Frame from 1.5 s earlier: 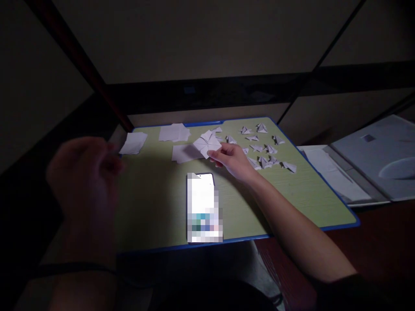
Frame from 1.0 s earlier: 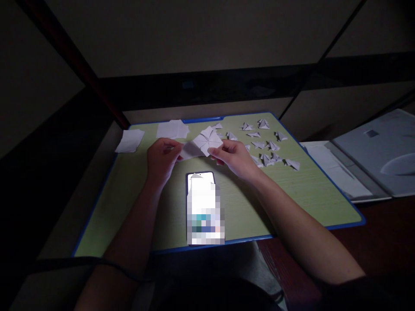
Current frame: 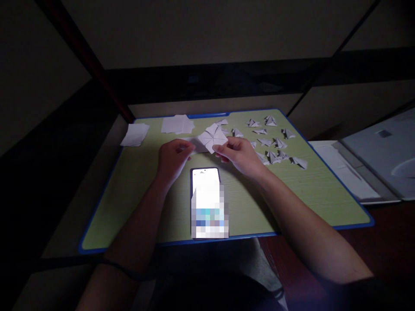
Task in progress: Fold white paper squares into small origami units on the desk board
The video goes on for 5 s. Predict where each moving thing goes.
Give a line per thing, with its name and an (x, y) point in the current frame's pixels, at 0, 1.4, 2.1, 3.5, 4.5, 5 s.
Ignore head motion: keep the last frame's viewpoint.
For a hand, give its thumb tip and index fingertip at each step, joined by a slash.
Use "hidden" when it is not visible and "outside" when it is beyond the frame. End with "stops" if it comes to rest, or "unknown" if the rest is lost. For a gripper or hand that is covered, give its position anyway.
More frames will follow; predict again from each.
partly folded white origami paper: (213, 138) (219, 132) (207, 144) (209, 144) (211, 148) (211, 147)
left hand: (194, 148)/(193, 148) (204, 153)/(199, 157) (205, 160)/(201, 152) (203, 151)/(202, 157) (206, 156)/(206, 161) (206, 155)/(203, 158)
right hand: (210, 147)/(219, 154) (217, 141)/(223, 148) (209, 151)/(211, 157) (211, 147)/(219, 154) stops

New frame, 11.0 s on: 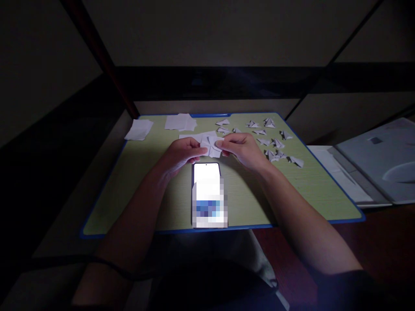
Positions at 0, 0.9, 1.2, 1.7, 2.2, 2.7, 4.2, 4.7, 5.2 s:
partly folded white origami paper: (211, 146) (205, 130) (205, 138) (206, 138) (209, 138) stops
left hand: (206, 154)/(200, 152) (205, 138)/(200, 138) (203, 145)/(198, 145) (202, 143)/(199, 146) (203, 142)/(201, 148) (205, 145)/(199, 147) (205, 140)/(206, 146) (205, 143)/(206, 148) (206, 143)/(206, 144)
right hand: (215, 144)/(222, 153) (208, 127)/(216, 138) (208, 137)/(213, 144) (209, 137)/(213, 144) (211, 138)/(215, 144) (213, 137)/(217, 143) (212, 139)/(211, 142) (211, 140)/(213, 146) (211, 138)/(213, 145)

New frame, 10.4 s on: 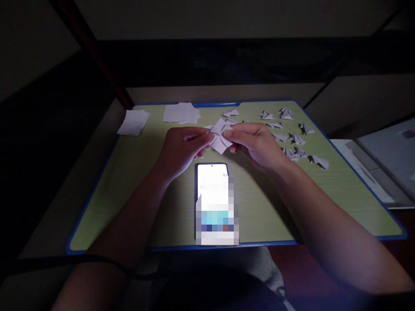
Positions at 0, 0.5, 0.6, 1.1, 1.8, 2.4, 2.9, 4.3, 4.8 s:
left hand: (213, 137)/(215, 137) (213, 136)/(215, 139) (213, 136)/(215, 138) (212, 137)/(214, 138) (214, 136)/(215, 138) (213, 138)/(214, 138) (216, 138)/(216, 145) (216, 141)/(216, 153) (217, 143)/(215, 155)
right hand: (222, 133)/(222, 140) (223, 133)/(221, 140) (222, 133)/(223, 142) (222, 133)/(221, 143) (222, 132)/(222, 142) (222, 133)/(222, 141) (223, 134)/(224, 144) (223, 137)/(230, 150) (224, 137)/(232, 149)

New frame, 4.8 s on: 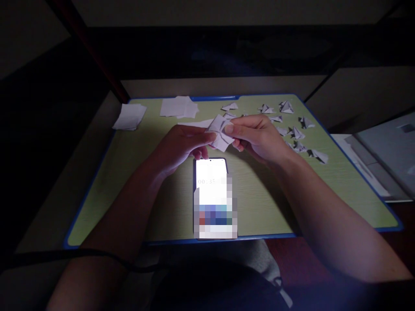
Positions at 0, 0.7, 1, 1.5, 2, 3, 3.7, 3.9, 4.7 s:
left hand: (215, 137)/(213, 149) (218, 137)/(216, 148) (216, 139)/(216, 149) (215, 137)/(217, 148) (219, 136)/(217, 150) (221, 137)/(217, 153) (221, 138)/(217, 152) (221, 138)/(211, 158) (221, 140)/(209, 160)
right hand: (222, 131)/(231, 143) (223, 129)/(232, 142) (223, 129)/(233, 141) (224, 126)/(235, 141) (225, 126)/(234, 140) (227, 126)/(237, 141) stops

